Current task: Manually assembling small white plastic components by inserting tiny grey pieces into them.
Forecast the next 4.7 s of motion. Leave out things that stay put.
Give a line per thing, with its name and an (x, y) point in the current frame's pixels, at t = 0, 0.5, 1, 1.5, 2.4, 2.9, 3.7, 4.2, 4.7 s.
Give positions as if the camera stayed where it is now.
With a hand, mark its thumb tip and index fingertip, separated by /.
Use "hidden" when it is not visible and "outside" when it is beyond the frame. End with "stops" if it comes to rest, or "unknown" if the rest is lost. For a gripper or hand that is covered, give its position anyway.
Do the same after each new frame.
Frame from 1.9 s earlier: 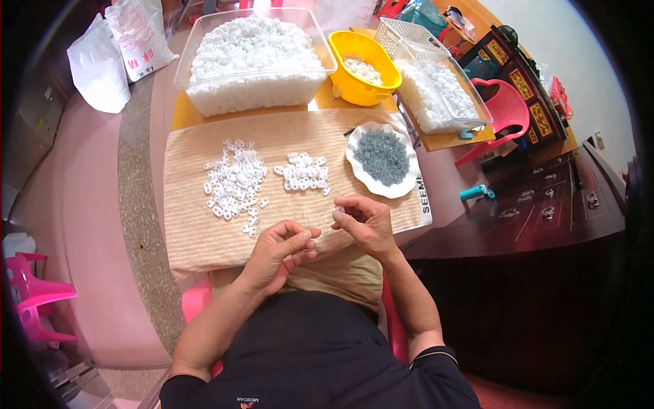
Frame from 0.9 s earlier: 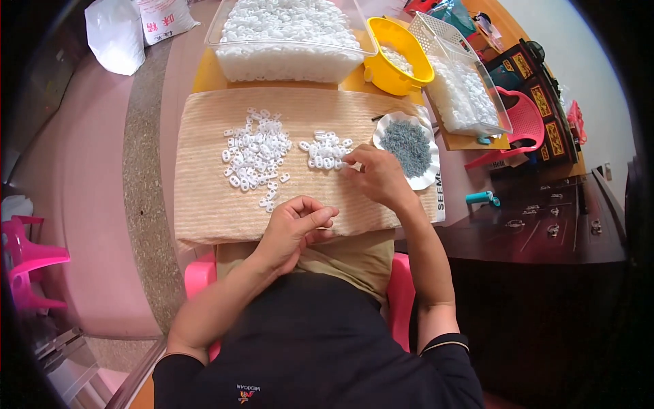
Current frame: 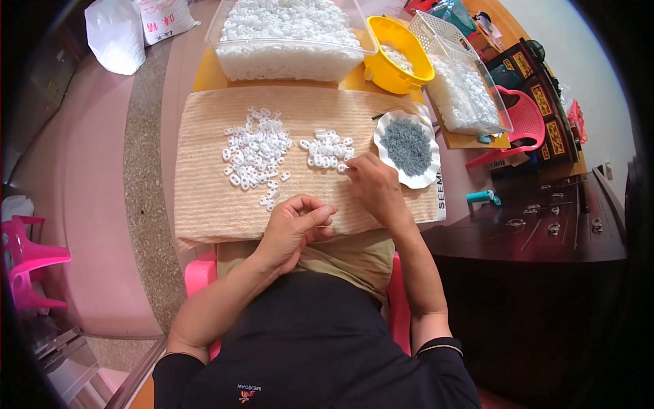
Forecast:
small white plastic plunger: (349, 167) (331, 208) stops
tiny grey spring: hidden hidden hidden hidden (365, 182) (328, 202) stops
right hand: (352, 172)/(352, 165) (332, 203)/(333, 200) (384, 187)/(387, 182) (383, 188)/(384, 180) (369, 183)/(370, 181) (335, 201)/(332, 205) (338, 207)/(333, 207) stops

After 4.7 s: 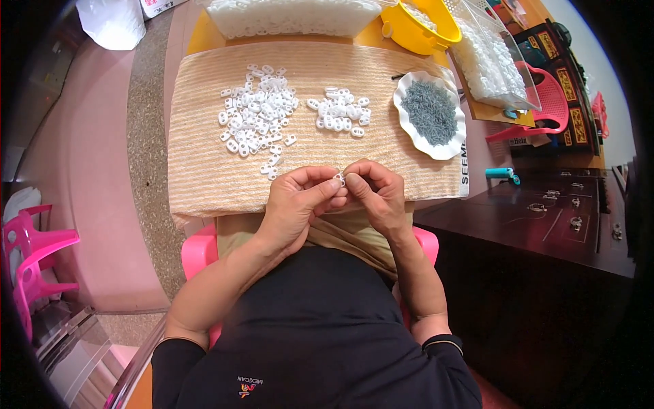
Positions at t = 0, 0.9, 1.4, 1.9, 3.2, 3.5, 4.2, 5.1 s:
white two-hole plastic shell: (358, 132) (358, 132) (358, 132) (348, 137) (364, 151) (354, 157) (353, 155) (363, 163)
right hand: (350, 177)/(344, 179) (345, 177)/(340, 181) (370, 147)/(367, 140) (367, 141)/(368, 134) (365, 156)/(366, 149) (363, 155)/(364, 149) (358, 160)/(361, 153) (364, 167)/(360, 153)

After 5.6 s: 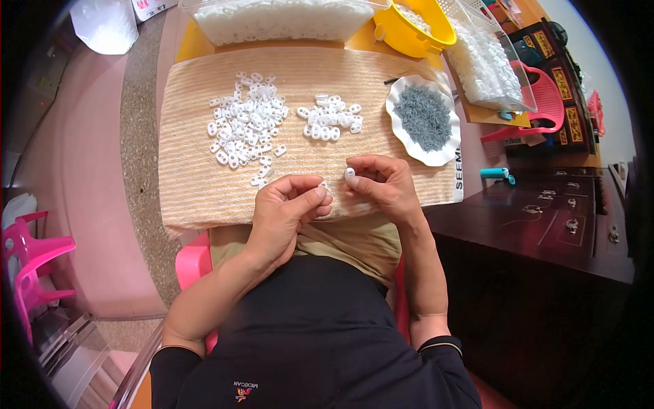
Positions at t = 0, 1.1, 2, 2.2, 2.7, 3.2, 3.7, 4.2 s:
white two-hole plastic shell: (349, 174) (343, 183) (339, 186) (338, 187) (337, 188) (337, 190) (340, 192) (341, 196)
right hand: (352, 179)/(347, 165) (349, 190)/(342, 175) (346, 191)/(339, 177) (345, 193)/(337, 178) (343, 195)/(336, 179) (344, 196)/(335, 181) (348, 198)/(336, 183) (348, 203)/(334, 187)

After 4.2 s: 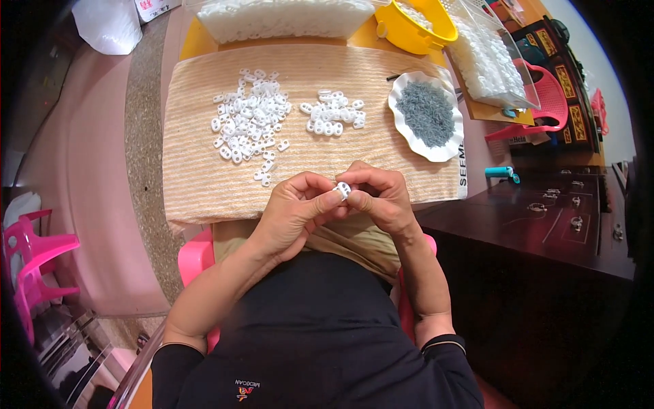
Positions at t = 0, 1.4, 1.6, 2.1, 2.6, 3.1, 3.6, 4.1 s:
small white plastic plunger: (338, 192) (422, 88) (453, 28) hidden hidden hidden hidden hidden
white two-hole plastic shell: (343, 190) (423, 87) (455, 27) hidden hidden hidden hidden hidden
small white plastic plunger: hidden hidden hidden (358, 122) (353, 128) (334, 185) (332, 186) (339, 192)
left hand: (335, 193)/(334, 187) (330, 186)/(333, 189) (333, 190)/(335, 190) (333, 187)/(335, 186) (333, 186)/(335, 186) (327, 180)/(332, 181) (328, 186)/(330, 179) (336, 194)/(336, 188)
right hand: (351, 197)/(337, 182) (419, 89)/(417, 86) (456, 28)/(457, 28) (367, 127)/(367, 118) (361, 132)/(363, 126) (341, 189)/(343, 183) (371, 185)/(368, 172) (422, 134)/(424, 127)

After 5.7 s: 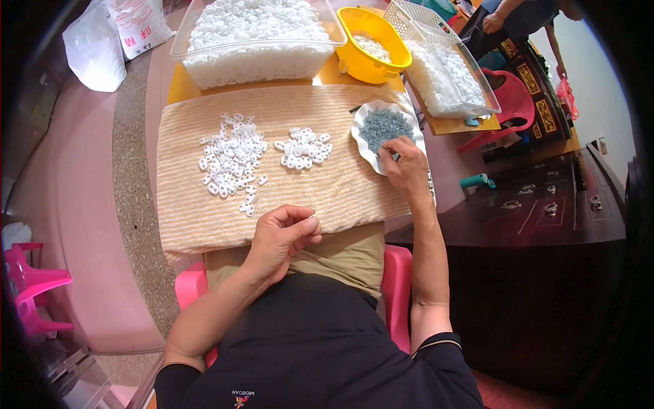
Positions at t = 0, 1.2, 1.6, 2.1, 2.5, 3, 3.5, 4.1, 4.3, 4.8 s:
tiny grey spring: hidden (386, 152) (330, 215) (319, 221) (317, 216) (314, 215) (315, 216) (361, 182) (364, 180) (368, 176)
tiny grey spring: hidden hidden hidden hidden hidden hidden (313, 215) (338, 198) (340, 179) (333, 169)
right hand: (385, 150)/(387, 147) (390, 152)/(391, 151) (339, 213)/(342, 211) (326, 225)/(328, 217) (320, 219)/(320, 220) (319, 219)/(315, 216) (319, 219)/(317, 216) (364, 186)/(357, 185) (369, 184)/(362, 183) (373, 179)/(365, 178)

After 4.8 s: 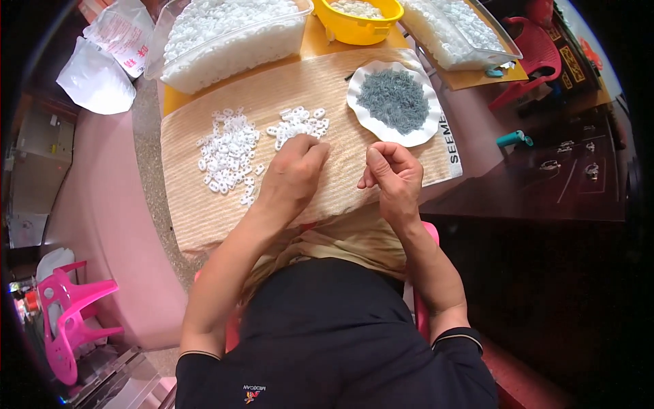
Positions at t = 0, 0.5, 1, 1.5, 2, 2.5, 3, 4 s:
small white plastic plunger: hidden (313, 167) (322, 186) (320, 188) stops
tiny grey spring: (369, 148) (353, 161) (327, 180) (325, 183) stops
left hand: (322, 159)/(325, 153) (311, 170)/(312, 165) (314, 188)/(318, 180) (314, 190)/(317, 183) stops
right hand: (374, 151)/(367, 151) (356, 164)/(353, 163) (331, 183)/(329, 183) unknown

